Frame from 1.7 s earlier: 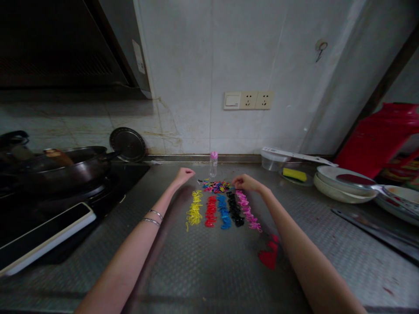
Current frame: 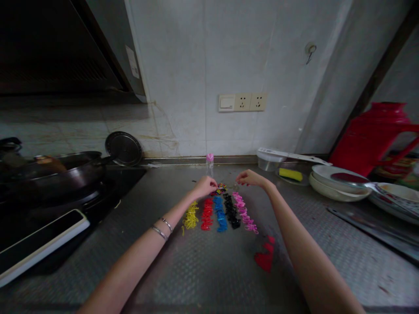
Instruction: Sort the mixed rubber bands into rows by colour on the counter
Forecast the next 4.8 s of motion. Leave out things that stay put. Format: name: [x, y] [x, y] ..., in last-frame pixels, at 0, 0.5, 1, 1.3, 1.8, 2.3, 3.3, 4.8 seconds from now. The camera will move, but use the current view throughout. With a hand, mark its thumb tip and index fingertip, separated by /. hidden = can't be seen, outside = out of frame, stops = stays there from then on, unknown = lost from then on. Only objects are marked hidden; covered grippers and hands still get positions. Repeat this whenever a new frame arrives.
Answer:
black rubber band: [194, 181] [194, 181] [194, 182] [195, 182] [205, 182] [227, 197] hidden hidden
left hand: [217, 187]/[217, 188] [234, 192]/[235, 191] [193, 180]/[195, 178] [193, 182]/[195, 181] [204, 182]/[206, 182] [225, 195]/[227, 196] [188, 186]/[190, 186] [191, 183]/[193, 182]
right hand: [241, 183]/[237, 184] [241, 184]/[237, 184] [237, 185]/[234, 186] [238, 185]/[235, 186] [235, 183]/[232, 184] [234, 187]/[230, 186] [229, 188]/[227, 189] [223, 184]/[222, 186]

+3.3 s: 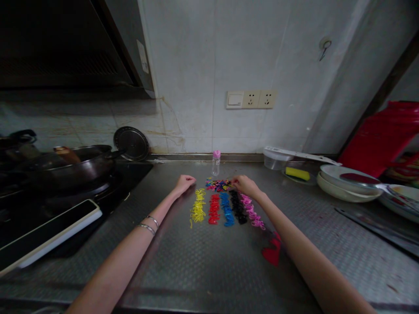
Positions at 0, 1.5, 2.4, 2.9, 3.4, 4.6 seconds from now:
left hand: [195, 181]/[196, 181] [198, 178]/[199, 178] [213, 185]/[213, 186] [214, 186]/[214, 186] [205, 181]/[206, 181] [217, 187]/[220, 186]
right hand: [235, 184]/[233, 185] [229, 180]/[229, 182] [219, 184]/[219, 184] [219, 184]/[219, 183] [224, 182]/[223, 181] [224, 187]/[223, 186]

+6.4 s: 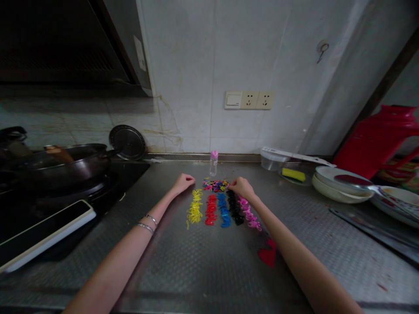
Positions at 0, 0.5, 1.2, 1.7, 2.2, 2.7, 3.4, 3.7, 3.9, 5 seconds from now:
pink rubber band: hidden hidden hidden [224, 183] [226, 183] [239, 190] hidden hidden hidden hidden
left hand: [194, 181]/[196, 182] [193, 181]/[194, 182] [192, 181]/[194, 182] [192, 181]/[194, 182] [192, 181]/[193, 182] [191, 181]/[193, 182] [192, 181]/[194, 182] [200, 180]/[201, 182] [215, 189]/[215, 188] [218, 191]/[216, 192]
right hand: [229, 187]/[230, 188] [230, 182]/[230, 183] [231, 185]/[229, 186] [227, 189]/[225, 190] [230, 185]/[229, 187] [241, 189]/[241, 191] [244, 192]/[242, 192] [245, 187]/[244, 190] stops

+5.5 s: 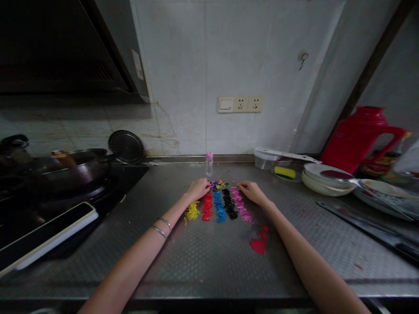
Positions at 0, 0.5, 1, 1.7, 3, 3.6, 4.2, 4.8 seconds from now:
pink rubber band: [211, 186] [214, 182] [237, 192] hidden hidden hidden hidden hidden
left hand: [211, 187]/[210, 190] [215, 182]/[215, 184] [235, 192]/[237, 194] [225, 191]/[227, 190] [187, 178]/[188, 184] stops
right hand: [238, 186]/[240, 192] [240, 185]/[239, 189] [242, 183]/[240, 187] [241, 184]/[241, 188] [232, 184]/[223, 180] [230, 176]/[225, 170] [233, 180]/[228, 174] [228, 185]/[223, 184]

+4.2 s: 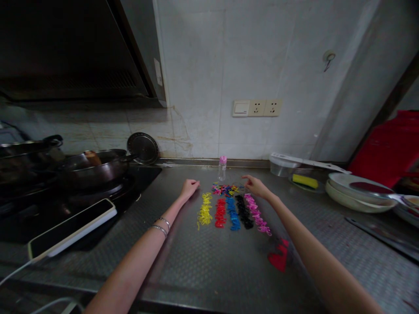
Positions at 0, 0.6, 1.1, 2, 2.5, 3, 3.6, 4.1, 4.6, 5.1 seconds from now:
black rubber band: hidden hidden hidden [227, 187] [225, 182] [227, 185] [215, 182] [215, 183] [230, 187] [242, 197]
left hand: [199, 182]/[200, 187] [200, 182]/[201, 188] [211, 186]/[211, 186] [226, 189]/[228, 190] [223, 183]/[224, 183] [227, 184]/[227, 185] [215, 182]/[216, 183] [215, 184]/[216, 184] [229, 190]/[231, 192] [239, 199]/[243, 200]
right hand: [247, 186]/[242, 179] [243, 191]/[237, 189] [245, 191]/[240, 192] [247, 191]/[242, 191] [237, 190]/[234, 186] [228, 189]/[227, 189] [226, 194]/[227, 194] [228, 195]/[225, 195] [248, 185]/[244, 184] [249, 186]/[245, 185]

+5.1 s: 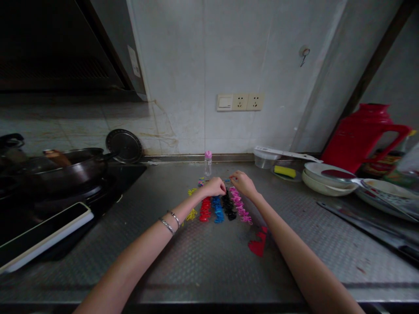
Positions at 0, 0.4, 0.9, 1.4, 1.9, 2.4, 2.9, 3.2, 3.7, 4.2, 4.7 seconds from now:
left hand: [223, 193]/[226, 194] [206, 191]/[207, 192] [205, 194]/[207, 195] [199, 184]/[201, 184] [183, 177]/[183, 178] [181, 176]/[183, 180] [180, 178]/[183, 181] [183, 180]/[185, 183] [201, 178]/[202, 179] [200, 177]/[201, 178] [192, 183]/[193, 184]
right hand: [233, 179]/[229, 179] [232, 180]/[229, 180] [229, 182]/[227, 181] [227, 185]/[225, 185] [225, 184]/[224, 185] [206, 182]/[205, 183] [206, 178]/[203, 178] [224, 174]/[222, 174] [229, 177]/[227, 178] [230, 178]/[227, 179] [225, 183]/[222, 184]

